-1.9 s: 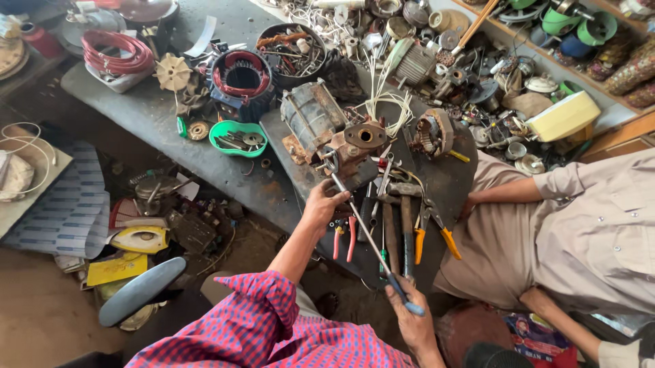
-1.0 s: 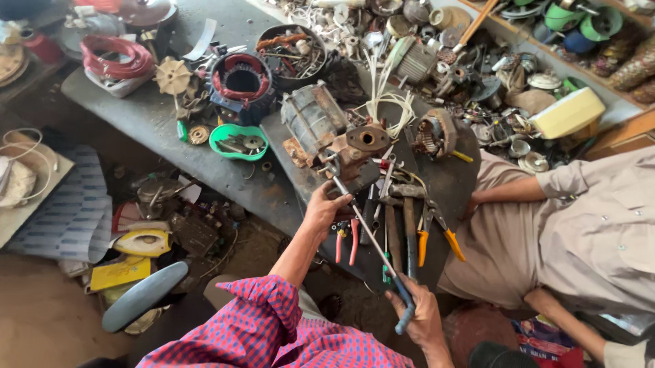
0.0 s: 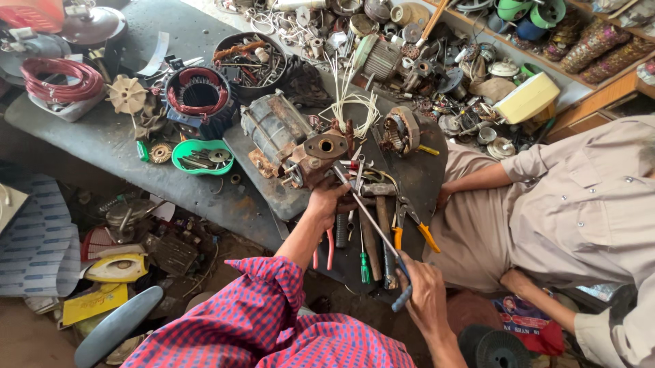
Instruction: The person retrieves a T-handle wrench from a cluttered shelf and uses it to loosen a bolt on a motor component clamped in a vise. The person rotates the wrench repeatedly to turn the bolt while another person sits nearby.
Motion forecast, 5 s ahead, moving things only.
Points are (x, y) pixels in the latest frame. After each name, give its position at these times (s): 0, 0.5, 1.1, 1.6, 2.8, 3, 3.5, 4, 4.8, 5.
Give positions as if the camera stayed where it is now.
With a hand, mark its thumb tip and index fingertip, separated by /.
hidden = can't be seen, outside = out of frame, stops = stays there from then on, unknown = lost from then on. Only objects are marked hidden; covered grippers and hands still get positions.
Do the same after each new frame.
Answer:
right hand: (398, 269)/(401, 251) (389, 270)/(396, 250) (413, 267)/(410, 256) (432, 267)/(417, 269) (405, 259)/(407, 250) (406, 258)/(401, 262) (399, 268)/(403, 255) (409, 260)/(410, 242) (401, 257)/(394, 255) (402, 265)/(395, 261)

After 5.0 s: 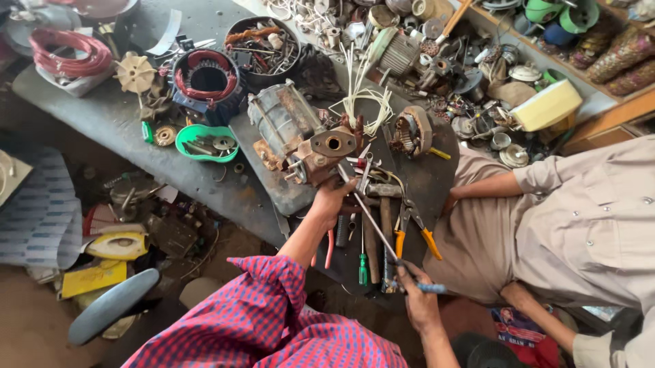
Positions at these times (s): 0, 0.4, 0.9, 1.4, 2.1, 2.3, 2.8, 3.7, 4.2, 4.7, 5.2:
right hand: (400, 267)/(394, 261) (395, 266)/(402, 253) (396, 265)/(402, 242) (399, 260)/(400, 255) (395, 265)/(399, 255) (396, 271)/(400, 259) (403, 269)/(407, 254) (397, 270)/(404, 252) (414, 282)/(420, 268) (431, 271)/(405, 274) (432, 271)/(414, 270)

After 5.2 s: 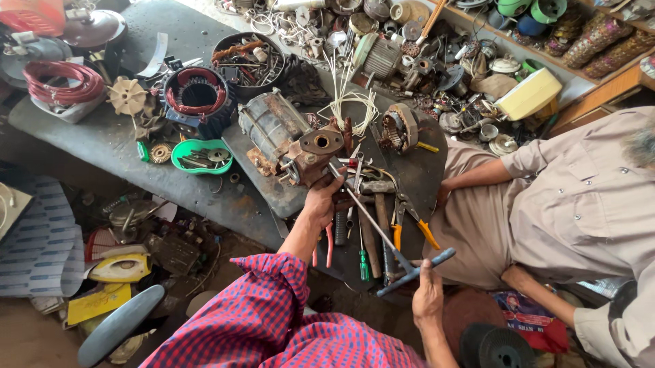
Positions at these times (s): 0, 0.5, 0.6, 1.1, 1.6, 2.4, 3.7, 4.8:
right hand: (430, 262)/(414, 264) (416, 276)/(414, 271) (413, 281)/(415, 276) (412, 279)/(408, 276) (405, 265)/(403, 257) (402, 258)/(395, 252) (403, 264)/(394, 252) (399, 253)/(399, 243)

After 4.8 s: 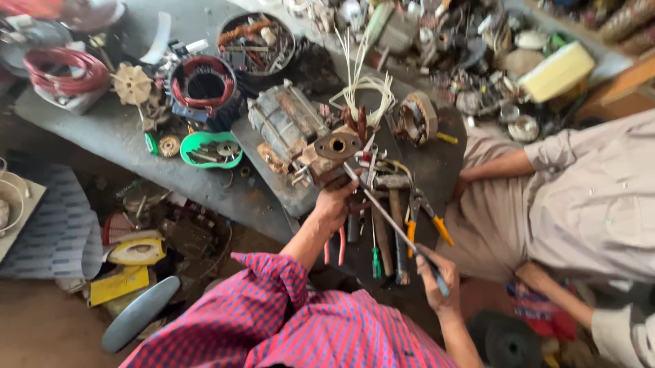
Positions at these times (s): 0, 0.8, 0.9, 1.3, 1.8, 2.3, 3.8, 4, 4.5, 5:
T-handle socket wrench with blue grip: (391, 221) (373, 238) (371, 239) (368, 240) (372, 236) (370, 235) stops
left hand: (357, 182)/(361, 173) (346, 202)/(343, 192) (342, 201)/(339, 188) (339, 201)/(339, 195) (339, 200)/(340, 193) (338, 199)/(338, 191) (340, 203)/(342, 196) (342, 204)/(343, 196) (343, 201)/(343, 194) (348, 206)/(342, 193)
right hand: (417, 259)/(417, 248) (402, 287)/(403, 265) (403, 285)/(406, 262) (403, 285)/(407, 266) (408, 279)/(408, 264) (406, 278)/(405, 266) (383, 296)/(391, 275) (386, 287)/(380, 278) (394, 272)/(380, 274) (399, 278)/(389, 273)

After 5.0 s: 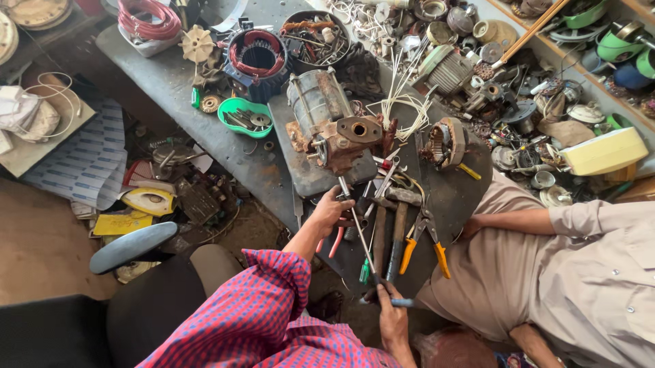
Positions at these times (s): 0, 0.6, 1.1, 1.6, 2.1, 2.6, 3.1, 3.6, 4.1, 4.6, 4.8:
left hand: (352, 201)/(350, 188) (347, 194)/(341, 173) (349, 195)/(340, 170) (349, 194)/(339, 172) (364, 245)/(370, 241) (359, 220)/(356, 208) (349, 193)/(348, 181) (351, 195)/(346, 174) (350, 197)/(344, 172) (349, 193)/(341, 170) (348, 189)/(343, 171)
right hand: (381, 284)/(373, 278) (356, 282)/(373, 267) (355, 286)/(363, 267) (371, 286)/(378, 279) (375, 284)/(376, 273) (378, 287)/(373, 276) (374, 285)/(383, 264) (382, 286)/(386, 261) (379, 286)/(374, 255) (376, 284)/(366, 260) (377, 281)/(370, 260)

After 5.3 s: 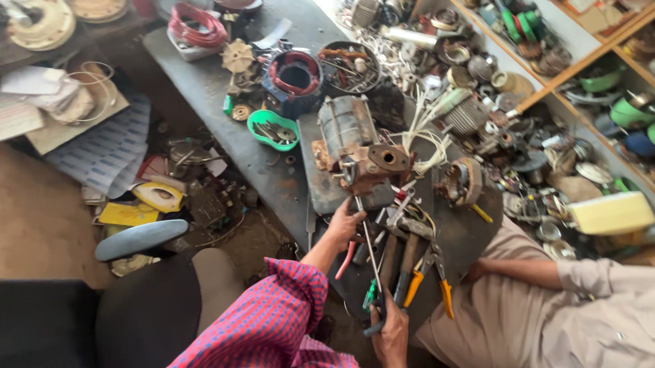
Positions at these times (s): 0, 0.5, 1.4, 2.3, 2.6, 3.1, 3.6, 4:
T-handle socket wrench with blue grip: (372, 256) (366, 255) (407, 246) (398, 244) (393, 254) hidden hidden hidden
left hand: (365, 213)/(359, 195) (365, 214)/(355, 194) (309, 175)/(312, 170) (338, 100)/(340, 92) (339, 92)/(344, 91) (347, 77)/(359, 89) (345, 72)/(357, 81) (333, 76)/(343, 77)
right hand: (372, 307)/(383, 286) (358, 314)/(373, 289) (408, 293)/(407, 265) (368, 277)/(384, 271) (373, 259)/(386, 256) unknown

